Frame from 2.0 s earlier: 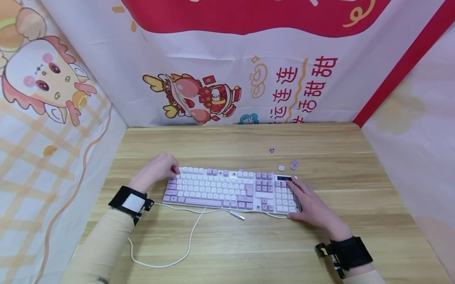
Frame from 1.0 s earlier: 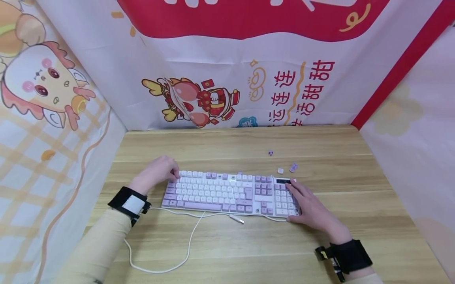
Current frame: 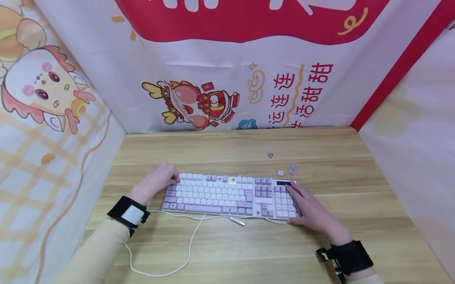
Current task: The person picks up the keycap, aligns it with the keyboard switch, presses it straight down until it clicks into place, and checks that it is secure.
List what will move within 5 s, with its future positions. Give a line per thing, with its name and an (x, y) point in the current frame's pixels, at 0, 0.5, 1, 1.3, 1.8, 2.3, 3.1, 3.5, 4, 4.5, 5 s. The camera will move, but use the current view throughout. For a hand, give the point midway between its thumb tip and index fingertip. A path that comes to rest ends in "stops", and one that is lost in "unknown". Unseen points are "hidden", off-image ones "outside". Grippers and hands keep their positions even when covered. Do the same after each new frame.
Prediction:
white keycap: (280, 173) (280, 173) (280, 173) (280, 173) (280, 173) (280, 173) (280, 173) (278, 171) (276, 169) (274, 167) (267, 169)
left hand: (176, 182) (175, 182) (172, 176) (169, 174) (171, 181) stops

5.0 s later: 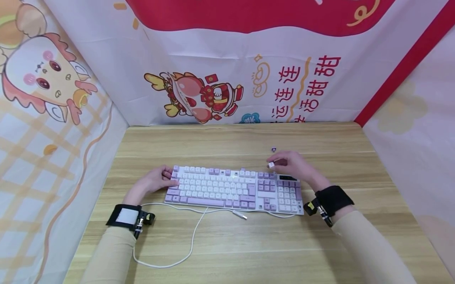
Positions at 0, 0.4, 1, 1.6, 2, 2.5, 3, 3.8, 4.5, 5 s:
white keycap: (271, 164) (264, 168) (246, 174) (239, 173) (237, 173) (239, 168) (238, 168) (235, 171) (234, 172) hidden
right hand: (265, 166) (258, 171) (240, 176) (234, 173) (233, 174) (235, 168) (235, 168) (231, 173) stops

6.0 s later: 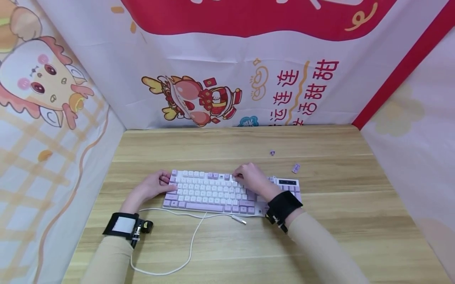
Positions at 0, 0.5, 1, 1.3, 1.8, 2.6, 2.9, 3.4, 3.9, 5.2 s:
small purple keycap: (272, 153) (272, 153) (272, 153) (270, 156) (268, 158) (265, 161) (262, 160) (254, 162) (240, 164) (221, 174)
right hand: (230, 178) (249, 157) (266, 155) (266, 158) (261, 163) (260, 162) (257, 161) (248, 164) (236, 165) (217, 173)

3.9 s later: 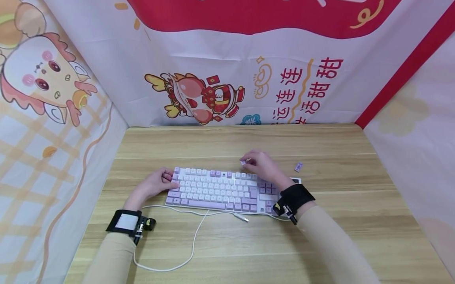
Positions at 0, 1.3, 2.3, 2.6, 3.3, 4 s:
small purple keycap: (243, 163) (224, 173) hidden hidden (223, 173) (223, 173)
right hand: (239, 164) (219, 171) (218, 174) (219, 174) (221, 173) (241, 162)

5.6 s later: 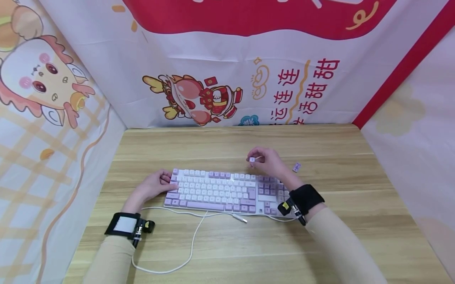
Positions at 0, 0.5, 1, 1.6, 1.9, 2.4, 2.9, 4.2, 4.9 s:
small purple keycap: (252, 159) (254, 174) (259, 201) (260, 209) (260, 211) hidden hidden (261, 209) (261, 209)
long purple keycap: (296, 167) (296, 167) (296, 167) (296, 167) (296, 167) (296, 167) (296, 167) (295, 169) (307, 171)
right hand: (245, 162) (250, 175) (255, 202) (256, 211) (256, 212) (255, 212) (256, 211) (289, 169) (299, 166)

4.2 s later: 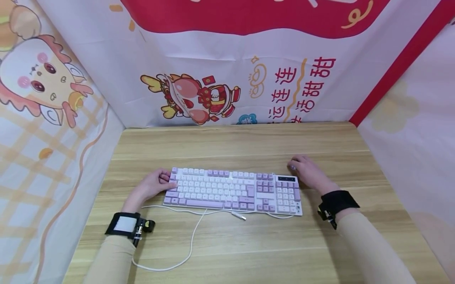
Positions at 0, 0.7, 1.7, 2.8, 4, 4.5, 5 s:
long purple keycap: (293, 166) (305, 168) (298, 185) (298, 206) stops
right hand: (287, 167) (297, 164) (293, 184) (294, 207) stops

